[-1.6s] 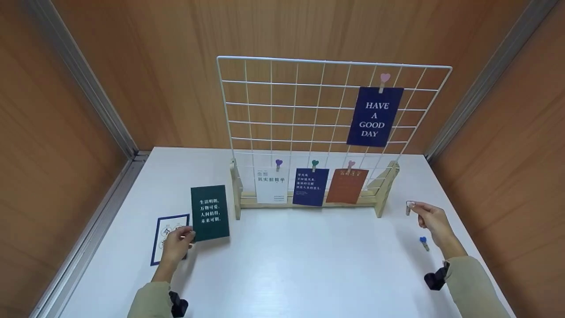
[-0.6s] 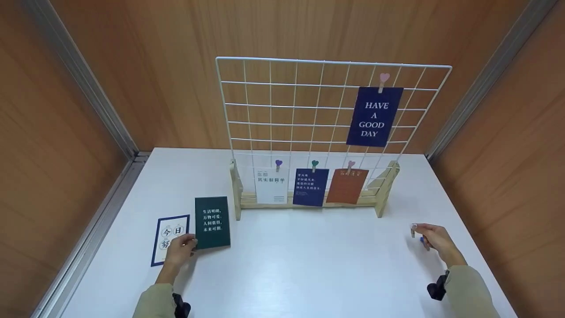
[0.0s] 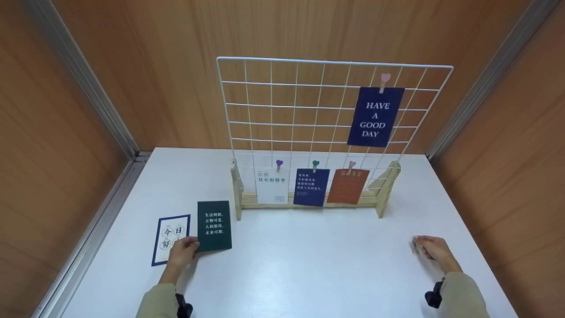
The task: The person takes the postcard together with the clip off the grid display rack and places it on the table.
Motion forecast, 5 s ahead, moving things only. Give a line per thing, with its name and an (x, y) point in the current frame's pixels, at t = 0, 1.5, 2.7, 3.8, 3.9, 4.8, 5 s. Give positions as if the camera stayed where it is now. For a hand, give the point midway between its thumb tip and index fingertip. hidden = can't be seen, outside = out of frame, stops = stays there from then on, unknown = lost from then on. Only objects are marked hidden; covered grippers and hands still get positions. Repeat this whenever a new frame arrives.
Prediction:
left hand: (193, 243) (191, 246) (215, 214) (250, 190) (252, 188) (267, 178) (271, 175)
right hand: (410, 239) (413, 243) (407, 215) (406, 180) (406, 177) (407, 161) (403, 158)

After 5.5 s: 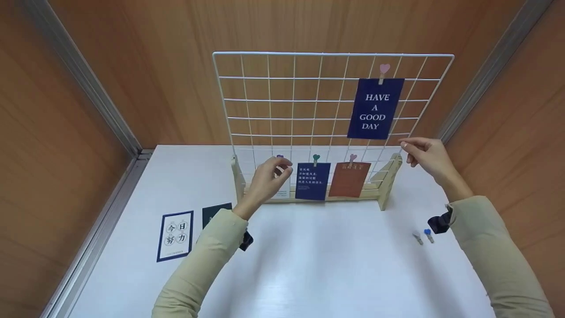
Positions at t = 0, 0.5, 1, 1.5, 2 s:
left hand: (288, 167) (302, 163) (316, 155) (329, 146) (338, 140)
right hand: (396, 143) (393, 133) (389, 120) (385, 102) (385, 87)

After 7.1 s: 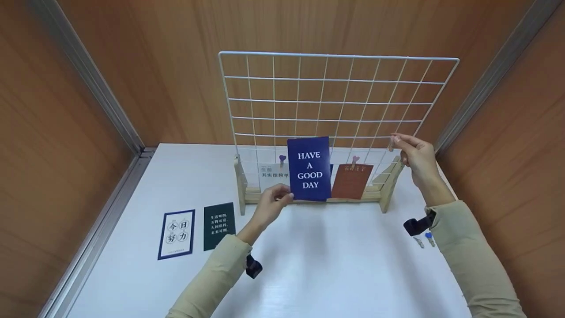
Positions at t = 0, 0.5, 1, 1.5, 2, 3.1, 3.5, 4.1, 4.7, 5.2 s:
navy HAVE A GOOD DAY postcard: (310, 169) (300, 182) (292, 196) (282, 207) (274, 215) (260, 228) (260, 229) stops
pink heart clip: (392, 142) (393, 159) (394, 171) (395, 183) (396, 195) (404, 219) (405, 229) (407, 240) stops
left hand: (289, 194) (280, 207) (273, 220) (263, 230) (255, 238) (242, 249) (242, 249) (241, 251) (243, 247) (242, 245)
right hand: (389, 137) (390, 155) (389, 168) (392, 179) (392, 191) (401, 215) (401, 224) (402, 235) stops

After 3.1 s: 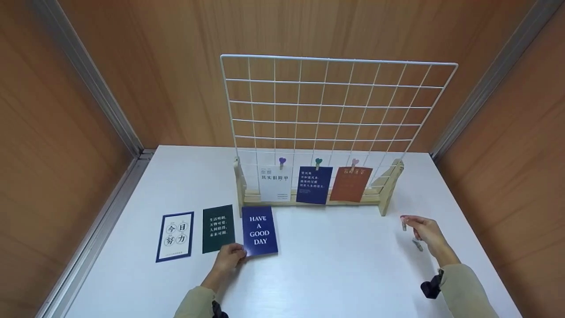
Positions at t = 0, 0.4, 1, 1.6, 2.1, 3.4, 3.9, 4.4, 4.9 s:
pink heart clip: (403, 223) (405, 232) (406, 243) (406, 246) (404, 245) hidden hidden hidden (403, 244)
left hand: (241, 252) (241, 252) (240, 254) (242, 250) (241, 248) (258, 224) (259, 217) (258, 204) (256, 193)
right hand: (400, 219) (400, 227) (402, 239) (402, 241) (403, 240) (355, 201) (341, 194) (326, 183) (305, 173)

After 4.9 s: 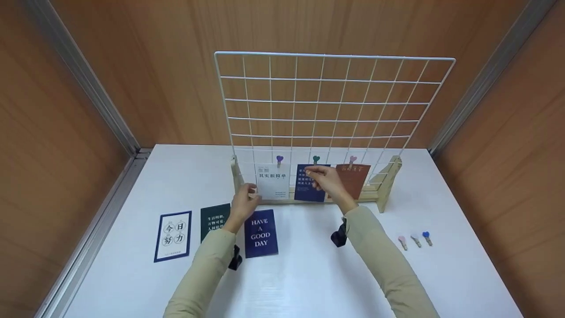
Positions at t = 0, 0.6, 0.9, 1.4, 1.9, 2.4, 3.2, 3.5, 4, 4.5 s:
right hand: (303, 171) (288, 164) (282, 162) (278, 160) stops

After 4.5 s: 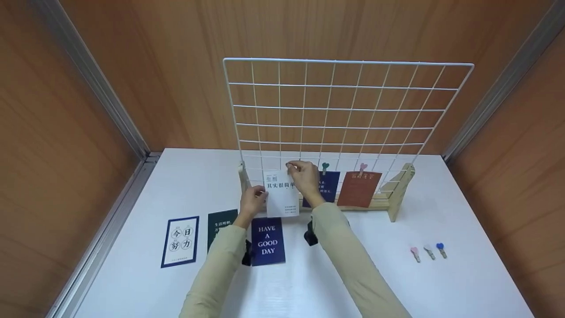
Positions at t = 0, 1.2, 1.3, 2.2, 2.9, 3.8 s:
white postcard with green text: (282, 193) (281, 200) (282, 200) (285, 210) (293, 224) (300, 240)
purple heart clip: (289, 169) (296, 173) (298, 175) (330, 190) (351, 203) (387, 220)
left hand: (263, 192) (263, 198) (263, 199) (267, 207) (274, 221) (282, 237)
right hand: (283, 164) (291, 170) (294, 172) (326, 187) (348, 199) (383, 216)

